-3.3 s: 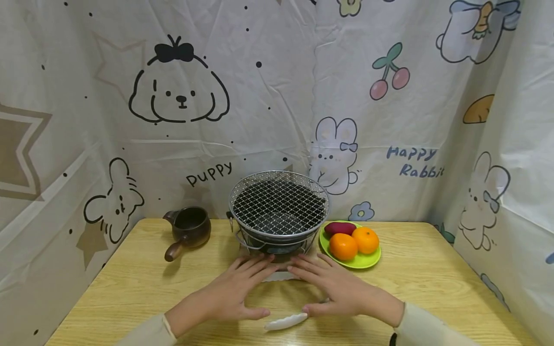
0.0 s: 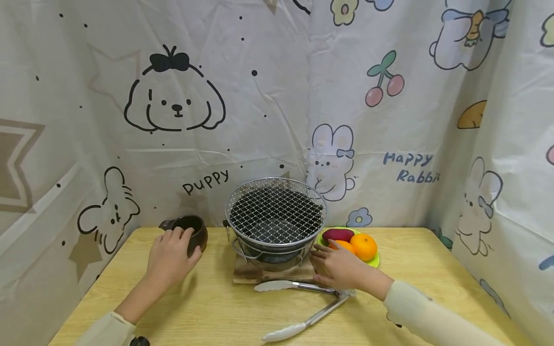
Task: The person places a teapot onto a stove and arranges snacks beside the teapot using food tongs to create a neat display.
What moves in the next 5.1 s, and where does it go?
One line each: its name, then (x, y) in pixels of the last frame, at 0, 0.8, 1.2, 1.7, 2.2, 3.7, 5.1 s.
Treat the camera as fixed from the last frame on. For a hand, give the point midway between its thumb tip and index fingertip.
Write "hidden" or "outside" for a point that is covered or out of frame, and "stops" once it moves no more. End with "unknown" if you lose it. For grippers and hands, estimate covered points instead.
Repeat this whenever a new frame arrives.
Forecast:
left hand: (197, 237) (183, 251) (181, 251) (181, 251) (181, 251) (175, 252) (169, 237)

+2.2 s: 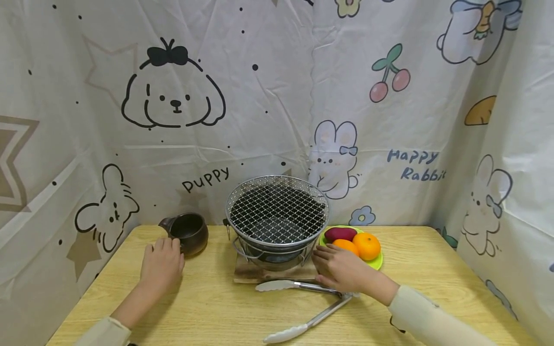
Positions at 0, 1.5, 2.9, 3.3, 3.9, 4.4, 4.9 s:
dark brown ceramic teapot with side handle: (189, 234) (187, 236) (187, 221) (185, 208) (206, 178) (229, 169) (240, 168)
left hand: (181, 250) (175, 251) (168, 237) (165, 225) (183, 196) (206, 183) (217, 182)

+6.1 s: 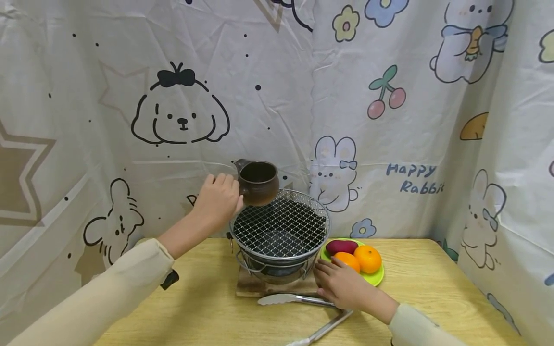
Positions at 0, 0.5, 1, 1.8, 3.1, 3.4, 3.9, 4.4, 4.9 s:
dark brown ceramic teapot with side handle: (258, 184) (262, 185) (261, 183) (268, 183) (282, 185) stops
left hand: (236, 194) (240, 195) (239, 194) (247, 193) (259, 193) stops

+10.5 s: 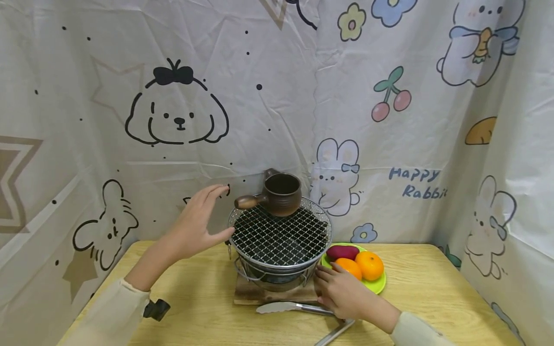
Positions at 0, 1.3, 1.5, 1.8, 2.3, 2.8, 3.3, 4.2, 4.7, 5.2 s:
left hand: (233, 207) (228, 267) (232, 272) (235, 275) (238, 277) (240, 279) (239, 286) stops

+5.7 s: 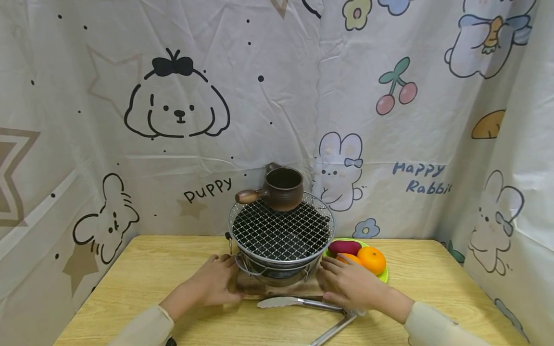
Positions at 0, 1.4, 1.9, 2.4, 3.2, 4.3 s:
right hand: (318, 279) (337, 264) (338, 264) (339, 263) (339, 264) (328, 286)

